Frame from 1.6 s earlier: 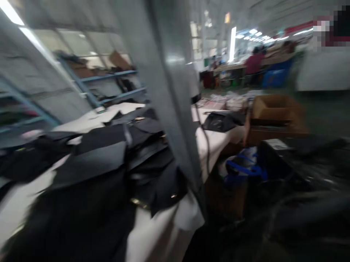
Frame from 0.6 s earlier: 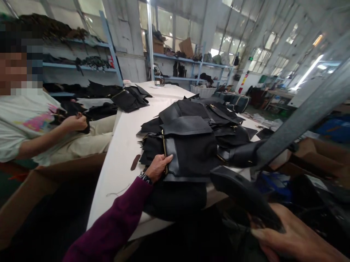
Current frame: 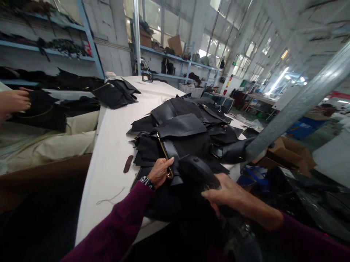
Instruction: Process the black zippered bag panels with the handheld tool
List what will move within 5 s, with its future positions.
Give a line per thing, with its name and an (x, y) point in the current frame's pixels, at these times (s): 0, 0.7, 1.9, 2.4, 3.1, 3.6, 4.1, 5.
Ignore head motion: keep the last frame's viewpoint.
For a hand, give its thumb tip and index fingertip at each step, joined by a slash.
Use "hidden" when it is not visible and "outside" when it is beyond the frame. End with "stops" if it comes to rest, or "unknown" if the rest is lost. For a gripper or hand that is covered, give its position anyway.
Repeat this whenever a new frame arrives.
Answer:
black handheld tool: (211, 186) (214, 165) (188, 139) (230, 160) (230, 146) (248, 132) (246, 150) (243, 185)
black bag panel with gold zipper: (183, 149) (186, 154) (183, 166) (190, 167) (195, 168) (184, 155) (176, 77) (169, 135)
left hand: (178, 158)/(172, 168) (172, 151)/(167, 158) (165, 131)/(161, 140) (177, 143)/(176, 142) (198, 128)/(195, 135) (183, 109)/(180, 117) (217, 89)/(215, 89) (185, 176)/(187, 180)
right hand: (205, 195)/(210, 198) (207, 173)/(215, 180) (180, 149)/(187, 155) (225, 170)/(229, 174) (224, 154)/(229, 158) (234, 138)/(240, 144) unknown

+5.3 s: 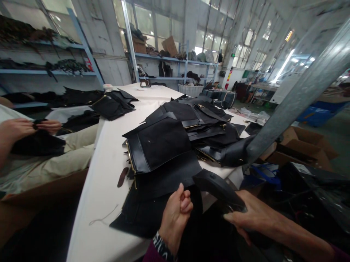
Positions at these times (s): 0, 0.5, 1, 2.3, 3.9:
black handheld tool: (224, 195) (228, 184) (226, 184) (196, 185) (253, 188)
black bag panel with gold zipper: (159, 143) (159, 143) (159, 143) (154, 160) (157, 164)
left hand: (183, 185)/(185, 192) (191, 186)/(193, 199) (164, 188)/(174, 194) (157, 195)/(167, 193) (188, 185)/(192, 176)
right hand: (226, 219)/(235, 229) (227, 200)/(236, 208) (223, 205)/(232, 211) (190, 214)/(199, 216) (251, 211)/(260, 220)

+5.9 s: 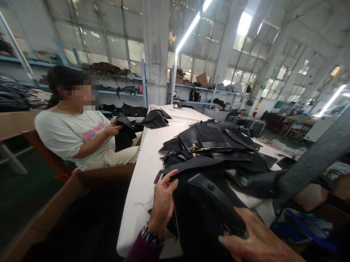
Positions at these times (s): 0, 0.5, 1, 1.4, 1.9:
black handheld tool: (221, 210) (254, 221) (269, 236) (280, 248) (289, 258)
black bag panel with gold zipper: (200, 204) (213, 230) (221, 233) (227, 231) (233, 236)
left hand: (181, 178)/(178, 169) (191, 204)/(189, 192) (197, 224)/(208, 237) (204, 229)/(215, 244) (214, 241)/(225, 258)
right hand: (220, 236)/(220, 235) (251, 258)/outside unknown

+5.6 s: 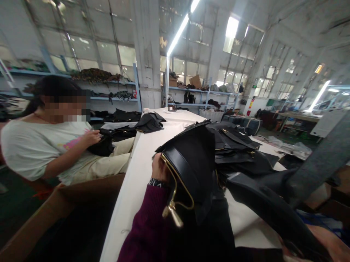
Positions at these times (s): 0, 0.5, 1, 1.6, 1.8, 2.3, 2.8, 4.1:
black handheld tool: hidden hidden (216, 207) (196, 180) (207, 184) (191, 189) (238, 186) (237, 177)
black bag panel with gold zipper: (190, 171) (193, 191) (189, 196) (188, 204) (190, 202) (194, 202) (197, 201) (197, 199)
left hand: (170, 157)/(171, 158) (162, 176)/(160, 173) (160, 178)/(164, 178) (162, 181)/(163, 196) (164, 181)/(163, 188) (165, 181)/(167, 188) (183, 179)/(183, 173) (177, 169)/(179, 164)

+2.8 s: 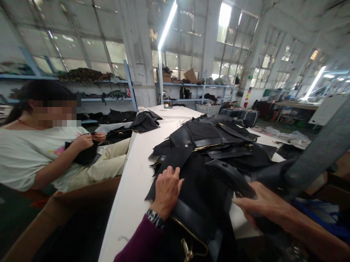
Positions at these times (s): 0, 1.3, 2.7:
black handheld tool: (235, 183) (233, 173) (273, 198)
left hand: (179, 178)/(179, 172) (172, 168)/(175, 164) (175, 176)/(174, 167)
right hand: (232, 198)/(246, 212) (227, 187)/(242, 201) (274, 221)/(298, 244)

